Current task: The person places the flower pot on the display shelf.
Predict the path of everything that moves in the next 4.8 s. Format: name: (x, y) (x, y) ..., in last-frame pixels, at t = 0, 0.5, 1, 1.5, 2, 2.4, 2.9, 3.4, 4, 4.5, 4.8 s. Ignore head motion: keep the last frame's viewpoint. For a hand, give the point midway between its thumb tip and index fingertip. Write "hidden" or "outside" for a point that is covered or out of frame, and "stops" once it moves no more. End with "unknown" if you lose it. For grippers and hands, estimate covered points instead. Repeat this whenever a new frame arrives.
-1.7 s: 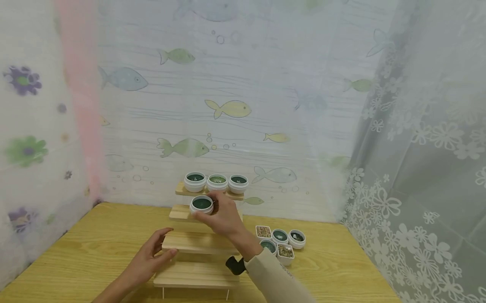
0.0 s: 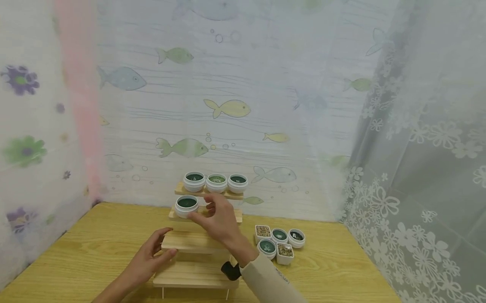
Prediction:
square white pot with gravel: (285, 253) (285, 253) (285, 253) (285, 253) (285, 253) (285, 253) (286, 253) (286, 253) (285, 253) (289, 248) (290, 244)
right hand: (193, 206) (213, 215) (236, 224) (264, 231) (275, 237) (277, 241) (278, 247) (278, 250) (278, 250) (282, 244) (284, 239)

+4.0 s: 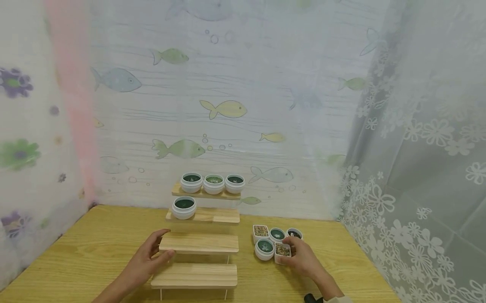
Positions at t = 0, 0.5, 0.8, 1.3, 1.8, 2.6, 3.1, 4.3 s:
square white pot with gravel: (283, 252) (286, 247) (286, 243) (279, 237) (266, 229) (233, 210) (217, 207) (208, 207)
right hand: (276, 250) (280, 244) (281, 239) (275, 233) (261, 227) (229, 209) (213, 205) (206, 205)

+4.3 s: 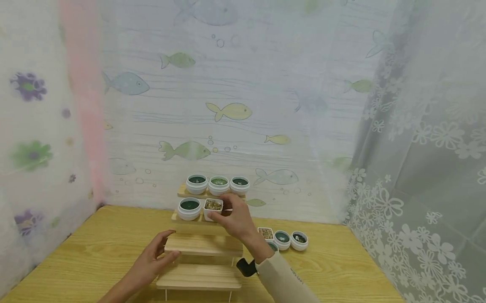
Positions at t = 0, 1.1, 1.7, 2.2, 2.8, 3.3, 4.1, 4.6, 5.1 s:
right hand: (211, 206) (241, 214) (262, 227) (266, 235) (265, 245) (264, 248) (263, 251) (265, 248) (266, 240)

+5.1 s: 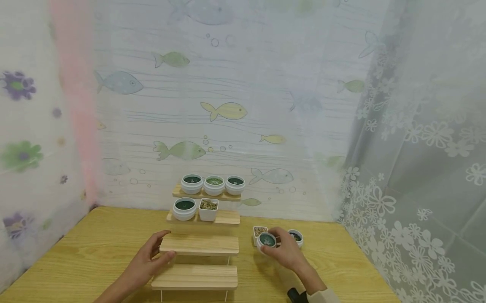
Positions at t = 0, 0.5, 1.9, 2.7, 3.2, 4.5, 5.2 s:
round white pot with teal filling: (267, 242) (264, 236) (238, 212) (230, 210) stops
right hand: (262, 239) (260, 232) (235, 210) (226, 207) (226, 208) (265, 219) (286, 218)

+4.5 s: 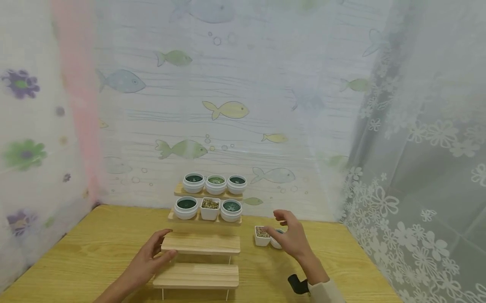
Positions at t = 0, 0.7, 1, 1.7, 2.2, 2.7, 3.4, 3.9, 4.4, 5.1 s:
round white pot with dark filling and white speck: (296, 239) (296, 239) (296, 239) (296, 238) (297, 239) (297, 239) (296, 227) (289, 222) (276, 223) (257, 230)
right hand: (266, 219) (288, 218) (291, 223) (291, 232) (293, 234) (293, 235) (293, 224) (285, 219) (272, 220) (253, 227)

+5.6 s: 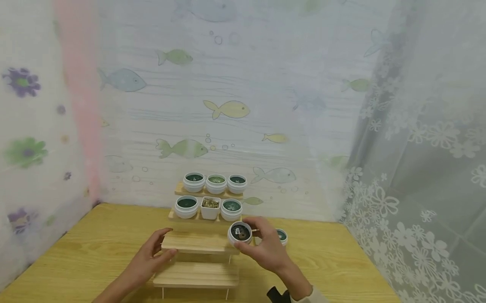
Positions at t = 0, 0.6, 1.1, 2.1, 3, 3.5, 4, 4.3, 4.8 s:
round white pot with dark filling and white speck: (240, 233) (212, 235) (195, 235) (188, 234) stops
right hand: (236, 232) (207, 234) (189, 233) (181, 232) (199, 235) (224, 234) (251, 227) (263, 222) (271, 222)

